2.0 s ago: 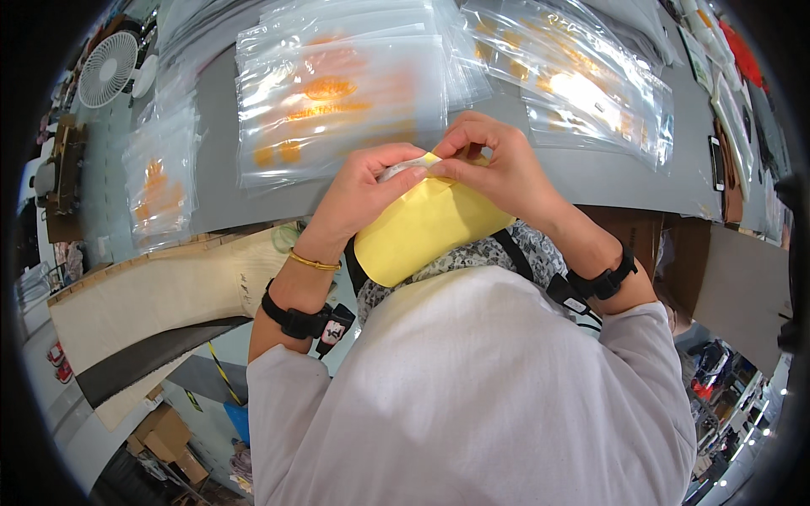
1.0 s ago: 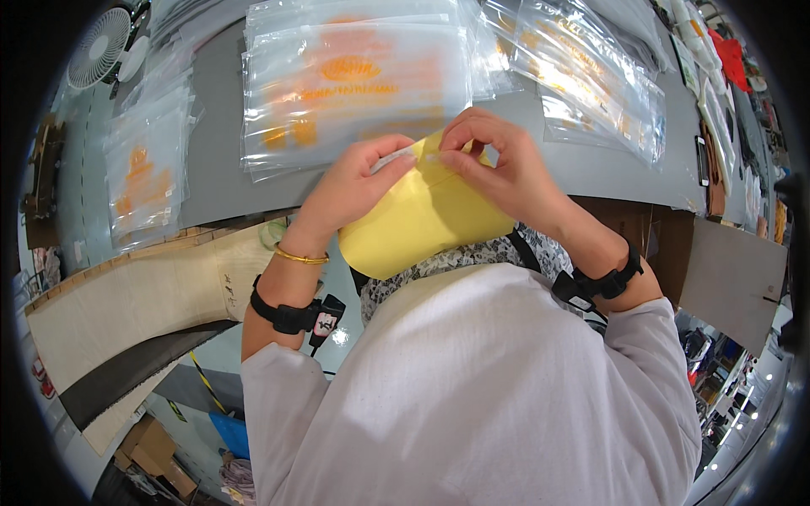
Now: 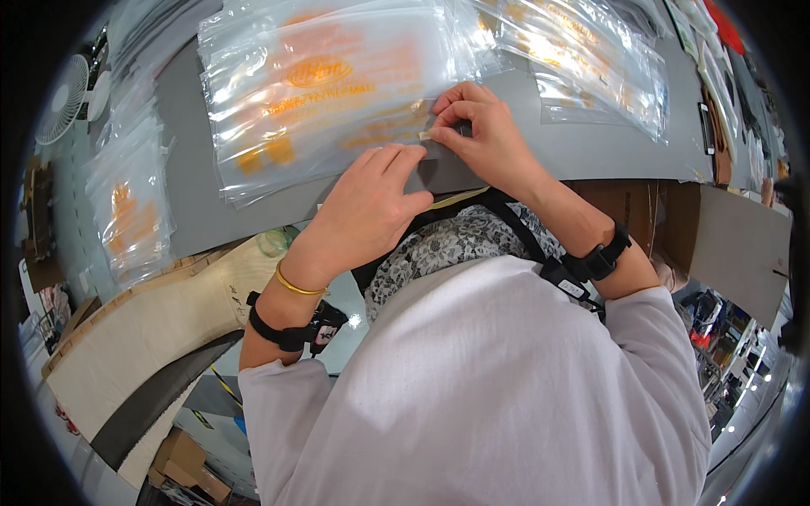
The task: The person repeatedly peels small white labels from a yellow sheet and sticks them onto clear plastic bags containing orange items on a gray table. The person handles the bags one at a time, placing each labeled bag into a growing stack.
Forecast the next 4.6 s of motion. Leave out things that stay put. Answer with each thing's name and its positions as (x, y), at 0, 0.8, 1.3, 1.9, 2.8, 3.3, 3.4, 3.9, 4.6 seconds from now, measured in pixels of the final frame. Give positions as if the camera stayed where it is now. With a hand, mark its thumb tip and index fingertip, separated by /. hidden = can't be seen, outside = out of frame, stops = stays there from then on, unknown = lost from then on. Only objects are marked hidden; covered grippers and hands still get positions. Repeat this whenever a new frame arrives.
yellow label sheet: (443, 202) (450, 204) (450, 204) (438, 188) (452, 195) (476, 192) (476, 192) (476, 192) (443, 199)
clear bag with orange print: (327, 104) (323, 116) (533, 27) (569, 51) (569, 51) (569, 51) (569, 51) (569, 51) hidden
clear bag with orange print: hidden hidden (327, 96) (327, 96) (327, 96) (327, 96) (327, 96) (331, 109) (542, 35)
small white label: hidden hidden hidden (437, 128) (479, 117) (431, 120) (432, 120) (442, 121) (577, 71)
left hand: (412, 211)/(416, 202) (417, 224)/(416, 215) (441, 195)/(436, 190) (438, 153)/(439, 143) (431, 188)/(428, 180) (429, 200)/(428, 191) (431, 197)/(432, 189) (441, 197)/(436, 187) (422, 191)/(410, 190)
right hand: (434, 132)/(443, 134) (360, 41)/(363, 30) outside (471, 129)/(460, 104) (489, 123)/(491, 117) (443, 112)/(446, 112) (445, 115)/(447, 114) (378, 24)/(376, 2) outside

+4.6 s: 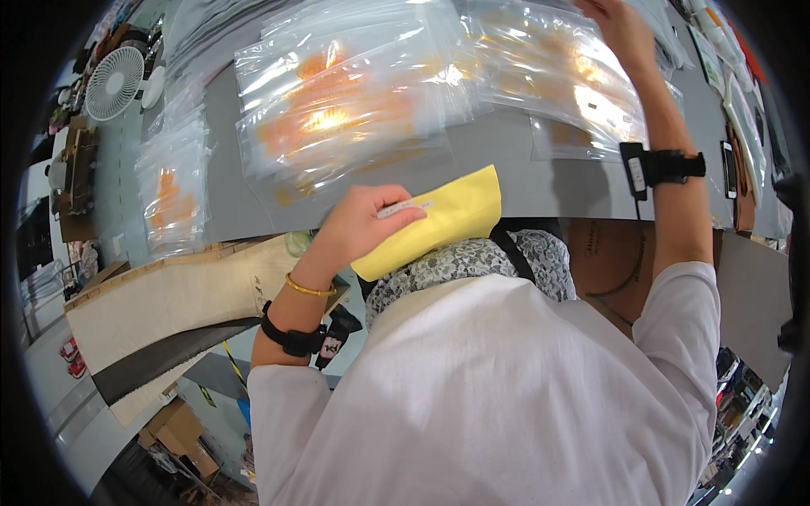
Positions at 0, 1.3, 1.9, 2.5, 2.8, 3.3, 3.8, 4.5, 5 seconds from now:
yellow label sheet: (433, 223) (424, 225) (426, 240) (422, 223) (392, 222) (437, 194) (460, 209) (420, 227) (425, 222)
clear bag with orange print: (557, 70) (574, 88) (574, 88) (574, 88) hidden hidden hidden hidden hidden
clear bag with orange print: (344, 124) (344, 124) (344, 124) (358, 136) (490, 77) (549, 71) (583, 86) stops
small white label: hidden (456, 131) (430, 157) (454, 147) hidden hidden hidden hidden hidden
small white label: hidden hidden hidden hidden hidden hidden (444, 133) (415, 161) (428, 111)
left hand: (420, 214)/(412, 212) (384, 205)/(378, 198) (417, 222)/(413, 208) (403, 210)/(390, 211) (369, 215)/(366, 212) (405, 159)/(390, 152) (442, 144)/(444, 144) (408, 167)/(411, 171) (396, 179)/(395, 171)
right hand: (585, 9)/(587, 8) (465, 132)/(470, 131) (441, 150)/(446, 150) (414, 73)/(427, 59) (552, 29)/(549, 28) (609, 37)/(609, 30) (463, 142)/(458, 124) (431, 151)/(435, 155) (431, 120)/(437, 128)

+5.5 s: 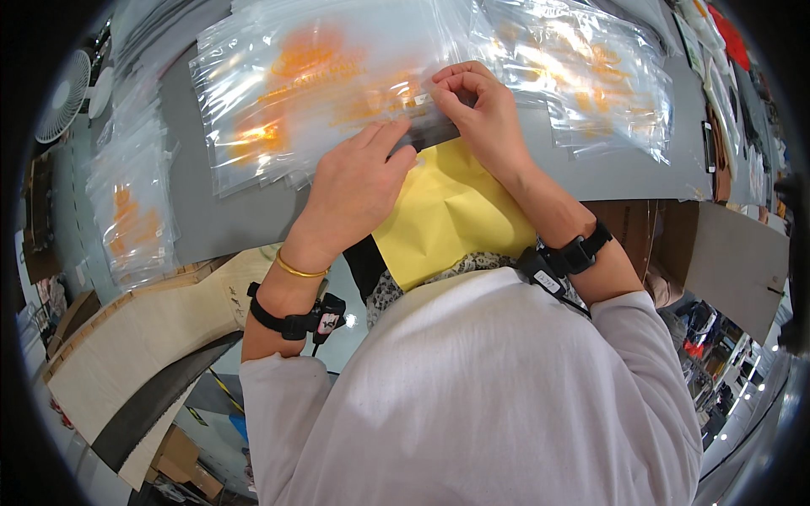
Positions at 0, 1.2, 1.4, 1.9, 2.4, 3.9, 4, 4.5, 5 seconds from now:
yellow label sheet: (445, 213) (444, 200) (429, 180) (463, 181) (465, 224) (442, 207) (443, 205) (433, 204) (477, 193)
clear bag with orange print: (314, 89) (315, 92) (373, 45) (579, 69) (579, 69) (579, 69) (579, 69) hidden hidden
clear bag with orange print: hidden hidden hidden (323, 83) (323, 83) (323, 83) (322, 86) (514, 39) (582, 70)
small white label: hidden hidden hidden hidden (449, 148) (428, 123) (428, 120) hidden hidden
left hand: (403, 168)/(399, 159) (402, 159)/(394, 153) (381, 172)/(368, 168) (438, 138)/(435, 143) (434, 152)/(441, 154) (419, 188)/(408, 176) (421, 187)/(405, 178) (402, 183)/(388, 184) (434, 140)/(436, 139)
right hand: (435, 91)/(436, 99) (352, 10)/outside outside (528, 102)/(527, 82) (460, 151)/(459, 145) (389, 38)/(395, 16) (368, 27)/(370, 7) outside (465, 156)/(463, 123)

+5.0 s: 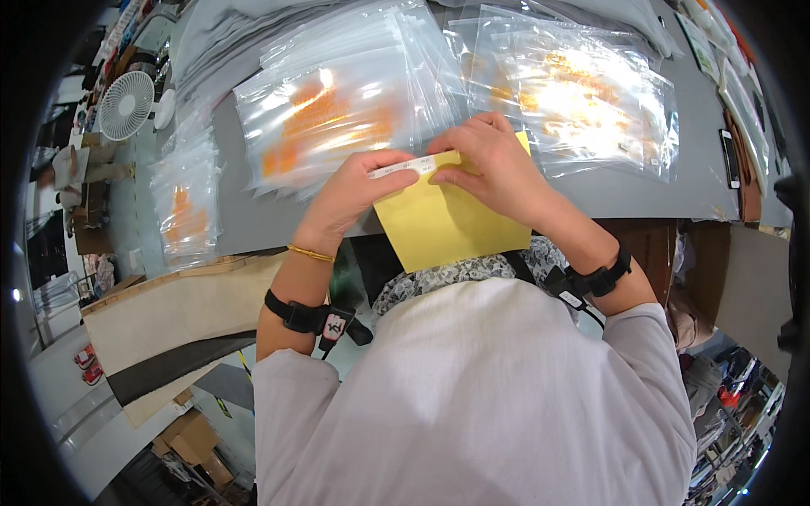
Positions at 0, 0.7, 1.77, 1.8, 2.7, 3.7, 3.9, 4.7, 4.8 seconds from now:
yellow label sheet: (453, 213) (446, 216) (433, 224) (435, 223) (435, 209) (441, 221) (427, 218) (433, 228) (437, 223)
clear bag with orange print: (327, 121) (327, 121) (327, 121) (327, 121) (547, 71) (564, 87) stops
small white label: (427, 164) (418, 172) (416, 149) (417, 149) hidden hidden hidden hidden hidden
small white label: hidden hidden hidden hidden (415, 177) (408, 183) (421, 112) (413, 142) hidden
left hand: (412, 167)/(421, 167) (406, 175)/(423, 169) (401, 200)/(408, 187) (402, 200)/(409, 187) (389, 174)/(399, 174) (387, 171)/(393, 168) (382, 188)/(378, 181) (399, 188)/(400, 179) (400, 188)/(401, 177)
right hand: (442, 180)/(436, 151) (431, 166)/(429, 160) (431, 141)/(437, 133) (435, 137)/(441, 126) outside (419, 168)/(429, 166) (425, 118)/(433, 117) (425, 135)/(430, 125) (431, 117)/(438, 106)

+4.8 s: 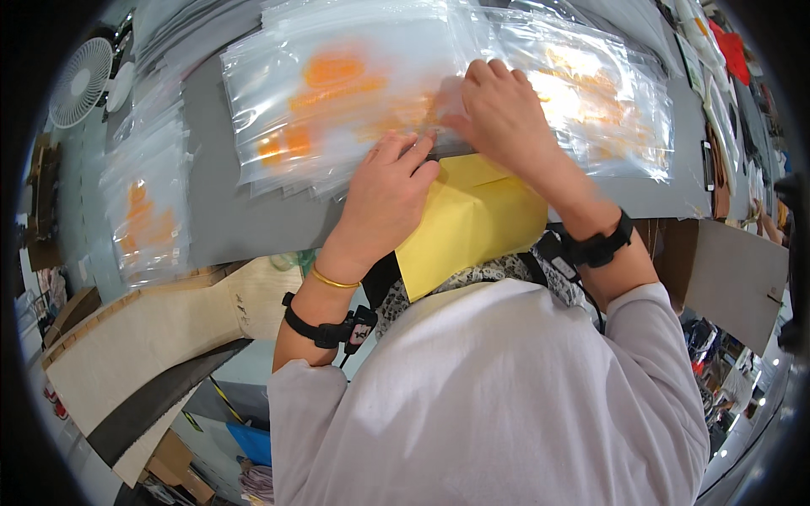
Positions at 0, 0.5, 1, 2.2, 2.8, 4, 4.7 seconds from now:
yellow label sheet: (466, 221) (465, 226) (466, 195) (470, 225) (466, 224) (467, 221) (493, 187)
clear bag with orange print: (342, 96) (345, 100) (556, 64) (582, 98) (582, 98) (582, 98) hidden
clear bag with orange print: hidden hidden (337, 98) (337, 98) (337, 98) (341, 101) (586, 94)
small white label: hidden hidden (429, 154) (432, 116) (428, 122) hidden hidden
left hand: (422, 181)/(425, 170) (417, 187)/(415, 180) (419, 155)/(416, 151) (431, 177)/(430, 166) (431, 183)/(430, 171) (428, 176)/(426, 169) (410, 136)/(432, 138)
right hand: (455, 106)/(464, 94) (384, 45)/(390, 34) outside/(576, 3) (436, 117)/(441, 119) (440, 117)/(444, 117) (374, 40)/(382, 32) (528, 85)/(525, 62)

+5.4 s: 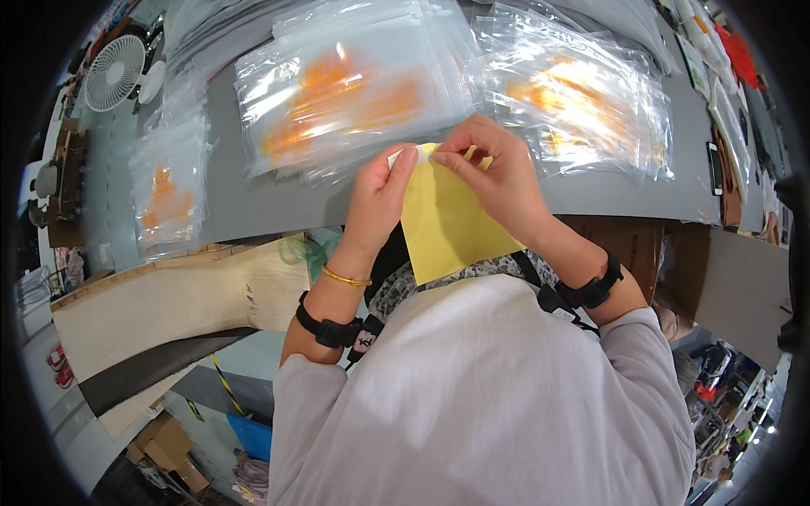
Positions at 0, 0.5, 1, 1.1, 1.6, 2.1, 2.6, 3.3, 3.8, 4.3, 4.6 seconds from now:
yellow label sheet: (458, 215) (455, 214) (452, 219) (453, 216) (456, 209) (474, 193) (475, 217) (461, 212) (465, 205) (454, 197) (460, 199)
clear bag with orange print: (339, 101) (339, 101) (339, 101) (339, 101) (330, 102) (567, 82) (574, 95) (574, 95) (574, 95) (574, 95) hidden
clear bag with orange print: hidden hidden hidden hidden hidden (338, 103) (338, 103) (338, 103) (338, 103) (385, 59) (570, 93)
small white label: (424, 156) (412, 113) (414, 127) hidden hidden hidden hidden hidden hidden hidden hidden
small white label: hidden hidden hidden hidden hidden (426, 143) (431, 152) (424, 121) (502, 110) (575, 108) (613, 110)
left hand: (408, 150)/(425, 151) (414, 172)/(408, 165) (419, 179)/(413, 170) (419, 178)/(413, 170) (401, 174)/(401, 171) (408, 135)/(427, 152) (411, 146)/(425, 176) (429, 175)/(420, 166) (436, 173)/(425, 166) (387, 162)/(388, 172) (388, 146)/(409, 165)
right hand: (440, 161)/(447, 158) (418, 114)/(424, 118) (424, 130)/(435, 121) (439, 108)/(448, 91) (369, 32)/(369, 25) (575, 18)/(568, 8) (443, 159)/(444, 149) (434, 122)/(440, 120) (395, 54)/(397, 35) outside (606, 12)/(608, 7)

